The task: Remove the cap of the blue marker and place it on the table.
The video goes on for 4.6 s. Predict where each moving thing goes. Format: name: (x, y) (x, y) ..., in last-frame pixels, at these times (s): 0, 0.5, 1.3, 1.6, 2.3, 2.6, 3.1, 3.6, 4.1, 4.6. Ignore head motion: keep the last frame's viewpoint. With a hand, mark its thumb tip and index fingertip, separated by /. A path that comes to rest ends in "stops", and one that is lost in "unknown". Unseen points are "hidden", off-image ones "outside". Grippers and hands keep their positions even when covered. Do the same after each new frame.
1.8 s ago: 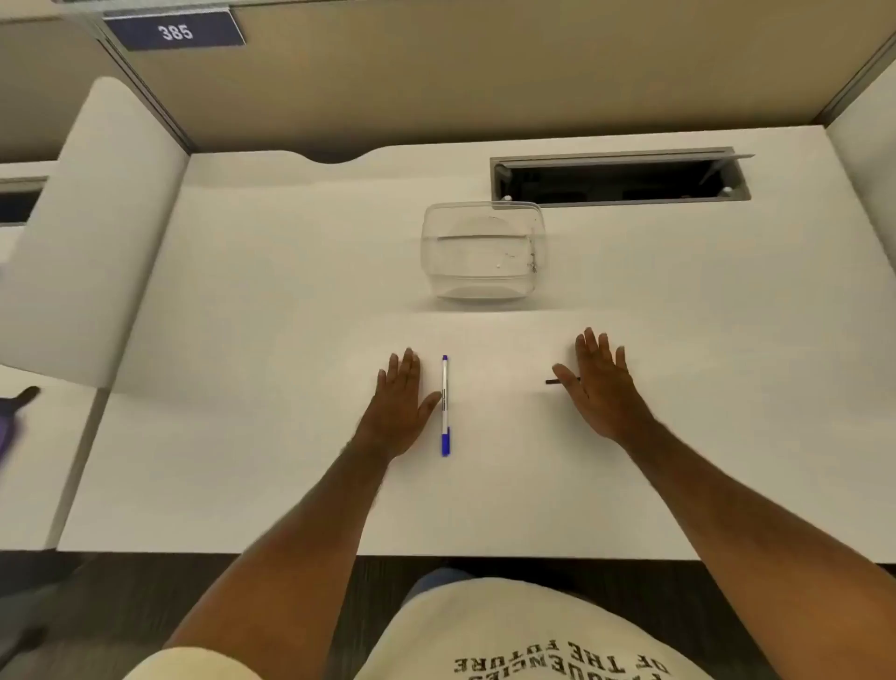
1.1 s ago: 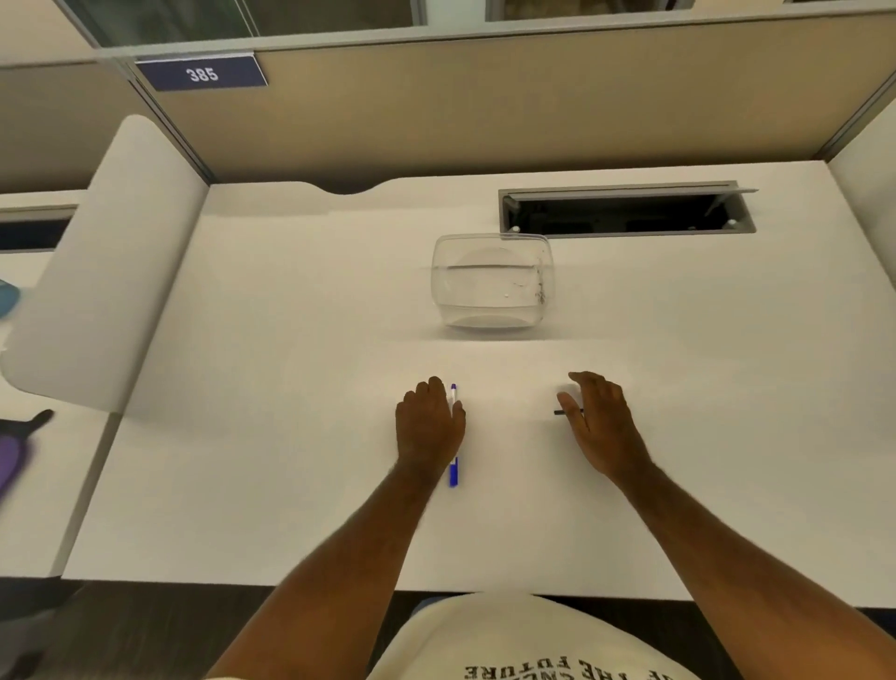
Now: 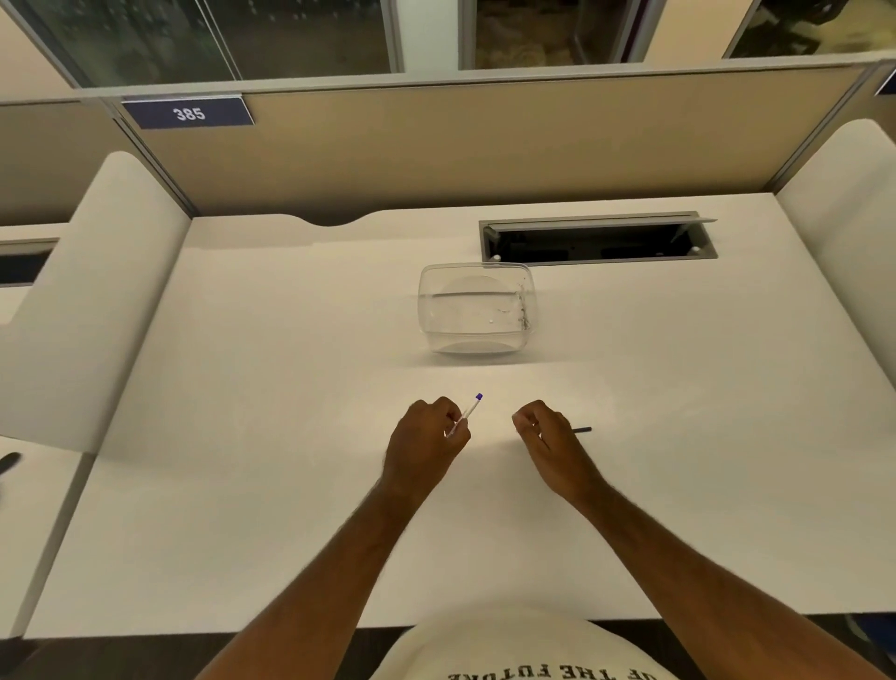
white and blue marker: (451, 432) (439, 431) (437, 424) (438, 422) (441, 434) (440, 437) stops
small blue end cap: (479, 397) (495, 420) hidden hidden hidden hidden hidden hidden hidden hidden
left hand: (460, 423)/(456, 423) (460, 422)/(460, 423) (455, 421)/(461, 422) (456, 423)/(460, 423) (459, 435)/(463, 436) (457, 436)/(462, 436) (460, 438)/(465, 439) (461, 440)/(466, 442) stops
right hand: (521, 419)/(520, 429) (504, 414)/(495, 437) (498, 419)/(507, 430) (490, 420)/(494, 450) (494, 437)/(494, 466) (498, 437)/(510, 458) (497, 436)/(505, 464) (500, 435)/(502, 467) (499, 445)/(515, 461) (498, 445)/(515, 451)

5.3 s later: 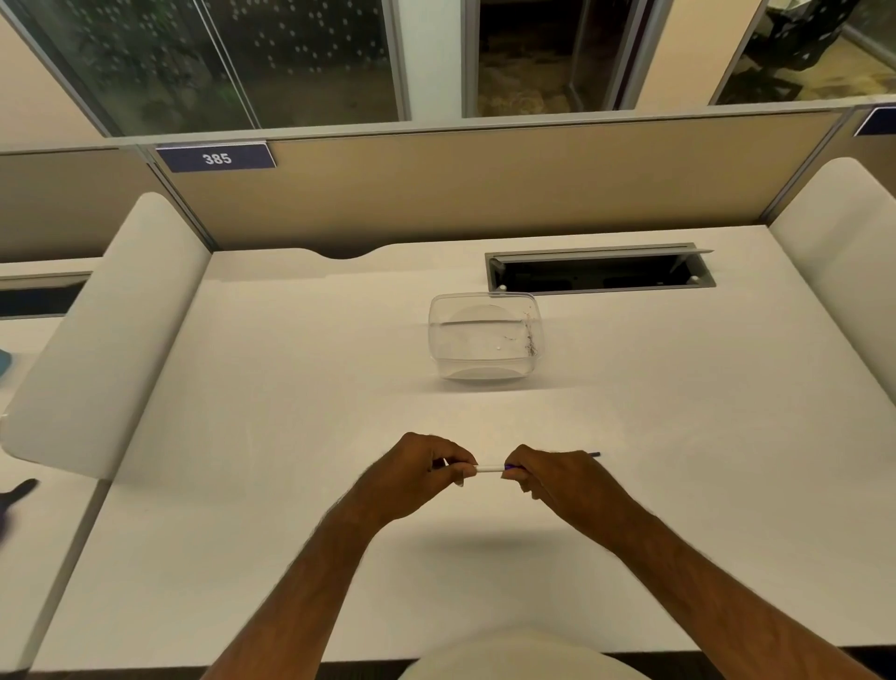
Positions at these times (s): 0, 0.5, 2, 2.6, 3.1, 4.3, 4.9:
right hand: (511, 470)/(515, 474) (504, 469)/(508, 463) (508, 464)/(505, 470) (506, 475)/(512, 477) (503, 474)/(498, 464) (503, 477)/(511, 483) (504, 469)/(504, 481)

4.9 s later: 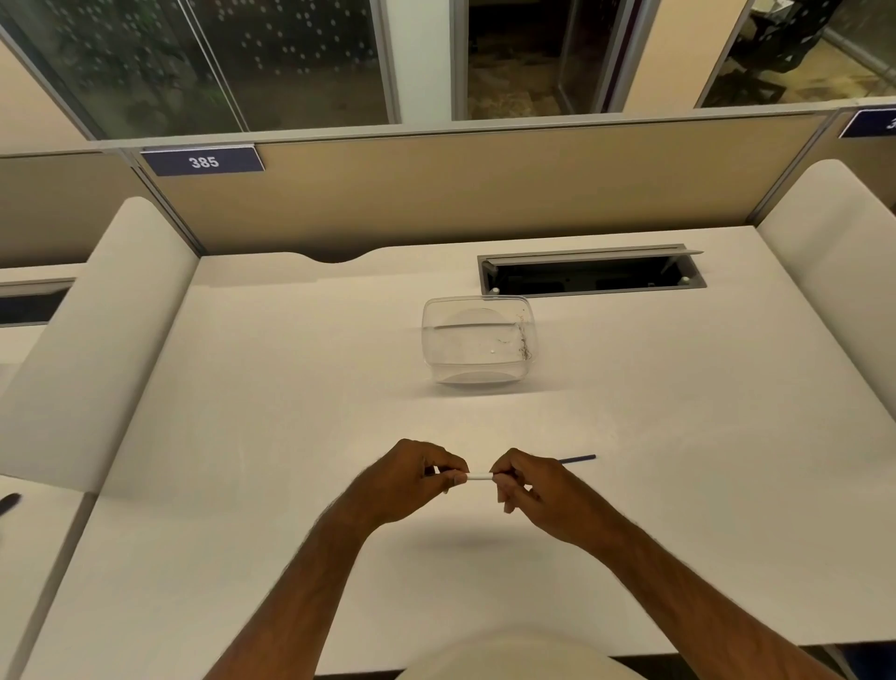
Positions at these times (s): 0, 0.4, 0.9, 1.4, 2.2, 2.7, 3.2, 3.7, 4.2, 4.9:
white and blue marker: (441, 474) (442, 474) (440, 476) (439, 472) (438, 471) (437, 469) (434, 467) (430, 462) (423, 454) (423, 463)
small blue end cap: hidden hidden (496, 476) (494, 475) (497, 472) (493, 470) (493, 467) (492, 461) (491, 450) (507, 418)
left hand: (460, 471)/(467, 474) (459, 472)/(467, 474) (458, 473)/(464, 474) (456, 471)/(462, 471) (454, 469)/(461, 470) (454, 466)/(460, 469) (453, 465)/(459, 468) (449, 460)/(455, 464) (441, 454)/(448, 456) (446, 464)/(449, 465)
right hand: (500, 475)/(500, 488) (500, 477)/(499, 484) (500, 481)/(501, 486) (499, 477)/(498, 478) (494, 481)/(499, 473) (495, 473)/(500, 471) (500, 470)/(500, 468) (494, 466)/(497, 462) (503, 457)/(507, 451) (515, 420)/(516, 419)

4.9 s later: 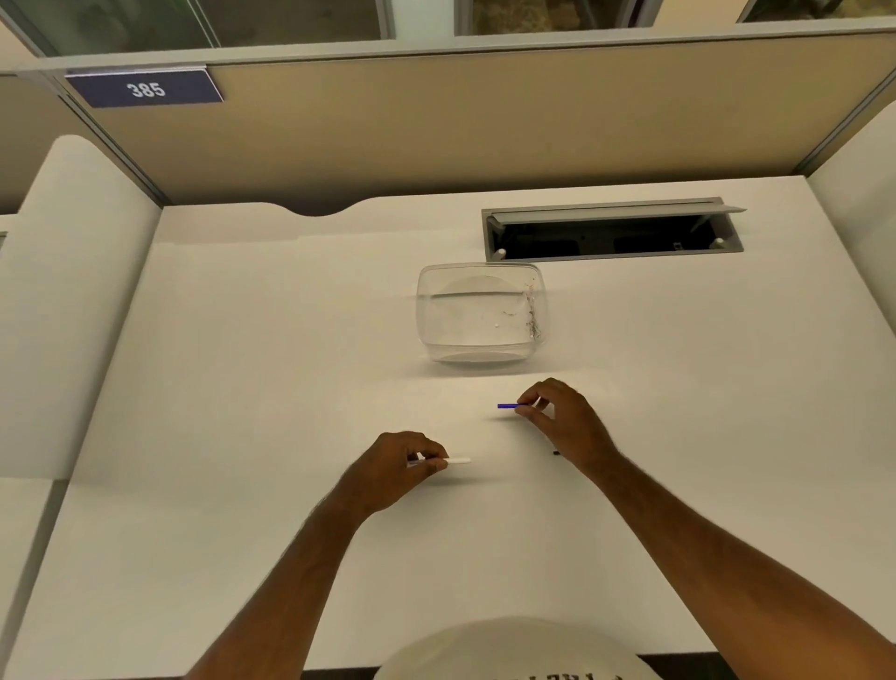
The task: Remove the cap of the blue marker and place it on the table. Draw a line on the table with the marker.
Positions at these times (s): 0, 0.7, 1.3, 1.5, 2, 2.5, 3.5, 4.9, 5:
white and blue marker: (417, 460) (418, 460) (444, 479) (453, 506) (520, 485) (535, 450) (512, 449) (555, 431) (548, 442)
left hand: (443, 461)/(446, 462) (445, 461)/(446, 460) (447, 478)/(453, 459) (472, 485)/(462, 463) (470, 474)/(454, 474) (428, 470)/(396, 423) stops
right hand: (520, 409)/(522, 409) (520, 415)/(525, 407) (520, 463)/(518, 447) (496, 494)/(482, 459) (502, 480)/(496, 477) (510, 453)/(501, 465) (493, 455)/(496, 463) (531, 437)/(549, 459) (526, 450)/(554, 473)

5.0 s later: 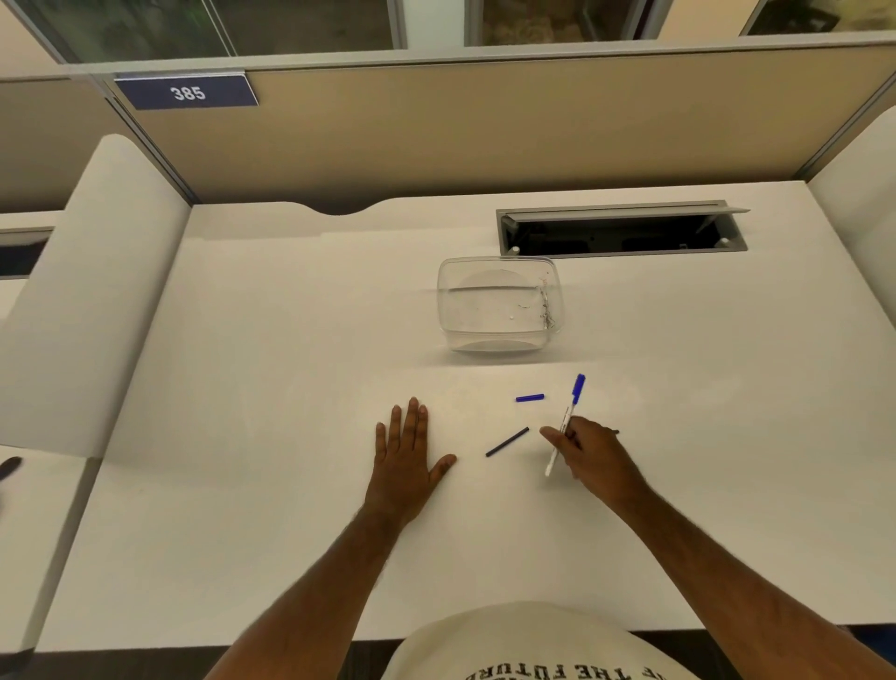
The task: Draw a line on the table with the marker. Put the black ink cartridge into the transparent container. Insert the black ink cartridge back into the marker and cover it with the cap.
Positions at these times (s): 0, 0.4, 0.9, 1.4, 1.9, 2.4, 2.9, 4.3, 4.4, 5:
white and blue marker: (564, 425) (559, 453) (556, 455) (556, 455) (556, 455) (556, 455) (556, 455) (484, 467) (483, 469) (500, 469)
black ink cartridge: (508, 442) (508, 442) (506, 443) (503, 440) (502, 368) (505, 313) (491, 339) stops
black ink cartridge: (613, 432) (613, 432) (613, 432) (613, 432) (613, 432) (613, 432) (613, 432) (588, 463) (584, 458) (563, 411)
left hand: (449, 455)/(418, 408) (450, 455)/(418, 407) (450, 455)/(418, 407) (449, 455)/(417, 408) (448, 452)/(418, 408) (480, 434)/(472, 432) (532, 443)/(538, 432) (476, 467)/(475, 474) (481, 467)/(480, 469) (496, 470)/(499, 472)
right hand: (543, 431)/(570, 453) (544, 453)/(576, 470) (523, 445)/(521, 433) (530, 448)/(530, 440) (511, 374)/(515, 369) (519, 316)/(519, 313) (562, 357)/(560, 353) (583, 461)/(595, 468) (583, 450)/(588, 460) (567, 405)/(561, 413)

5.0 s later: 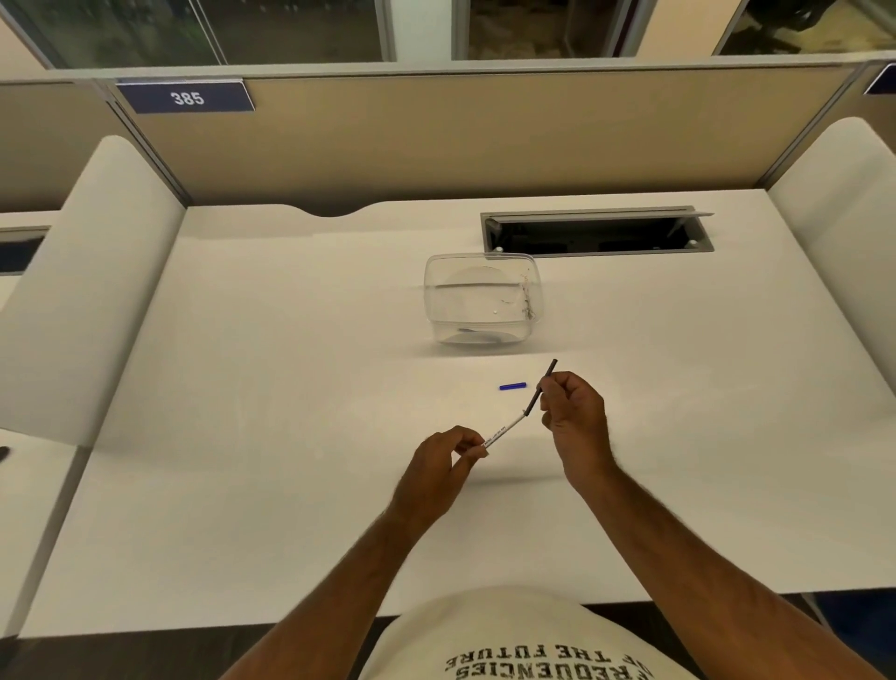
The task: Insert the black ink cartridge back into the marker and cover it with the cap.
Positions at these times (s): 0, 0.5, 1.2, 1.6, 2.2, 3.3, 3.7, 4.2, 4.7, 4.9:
white and blue marker: (483, 447) (478, 443) (478, 436) (464, 410) (459, 406) (463, 421) (464, 435) stops
small blue end cap: (512, 386) (512, 386) (512, 386) (512, 386) (513, 387) (521, 401) (525, 421) stops
black ink cartridge: (540, 387) (529, 379) (518, 374) hidden hidden hidden hidden hidden hidden hidden
left hand: (480, 448)/(482, 450) (474, 443)/(477, 445) (471, 436)/(475, 437) (456, 415)/(460, 415) (448, 410)/(451, 407) (449, 426)/(453, 424) (449, 438)/(454, 434) (449, 438)/(454, 432) (453, 436)/(458, 431) (456, 436)/(461, 432)
right hand: (545, 384)/(539, 391) (536, 377)/(527, 380) (518, 378)/(517, 380) (517, 409)/(512, 405) (522, 395)/(517, 384) (535, 404)/(521, 403) (533, 423)/(516, 418) (529, 421)/(524, 419) (524, 423)/(524, 431) (525, 415)/(520, 432)

